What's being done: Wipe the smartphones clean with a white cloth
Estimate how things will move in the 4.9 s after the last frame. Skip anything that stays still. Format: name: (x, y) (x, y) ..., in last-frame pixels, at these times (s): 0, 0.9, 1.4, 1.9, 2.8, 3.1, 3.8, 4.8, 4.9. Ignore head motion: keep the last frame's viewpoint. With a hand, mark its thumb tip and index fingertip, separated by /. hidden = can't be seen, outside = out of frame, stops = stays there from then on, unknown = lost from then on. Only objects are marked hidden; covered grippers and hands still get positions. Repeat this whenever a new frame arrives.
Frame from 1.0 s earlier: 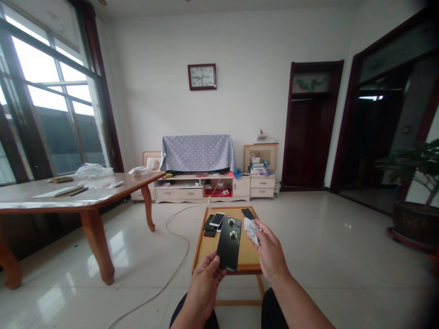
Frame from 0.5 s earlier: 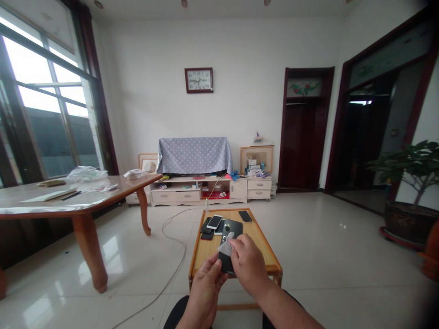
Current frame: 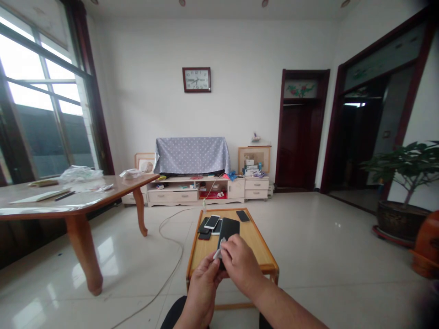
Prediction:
dark smartphone: (228, 239) (218, 239) (214, 238) (211, 234) (226, 244) (228, 243) (232, 246) (225, 249) (227, 248)
small white cloth: (219, 249) (216, 252) (212, 259) (223, 252) (236, 243) (237, 237) (248, 223) (227, 233) (228, 230)
left hand: (221, 261)/(221, 254) (213, 260)/(210, 251) (210, 260)/(207, 252) (208, 258)/(205, 251) (220, 262)/(216, 252) (221, 262)/(216, 253) (222, 264)/(220, 254) (218, 262)/(218, 253) (220, 259)/(219, 251)
right hand: (229, 247)/(223, 249) (224, 253)/(219, 256) (221, 258)/(216, 259) (226, 253)/(223, 255) (238, 237)/(238, 241) (238, 233)/(239, 236) (243, 224)/(245, 222) (225, 252)/(220, 237) (226, 242)/(224, 228)

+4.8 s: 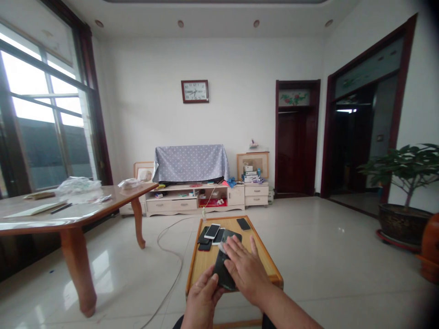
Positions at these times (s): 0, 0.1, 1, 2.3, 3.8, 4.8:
dark smartphone: (226, 260) (228, 259) (225, 259) (233, 250) stops
small white cloth: (227, 243) (228, 239) (217, 272) (231, 257) (228, 253) (234, 241)
left hand: (219, 275)/(218, 264) (221, 272)/(220, 263) (220, 277)/(219, 270) (229, 255)/(230, 253) (228, 261)/(225, 252) (230, 261)/(226, 253)
right hand: (225, 264)/(220, 247) (226, 253)/(224, 238) (224, 282)/(218, 269) (235, 260)/(230, 257) (233, 254)/(229, 256) (233, 247)/(229, 248)

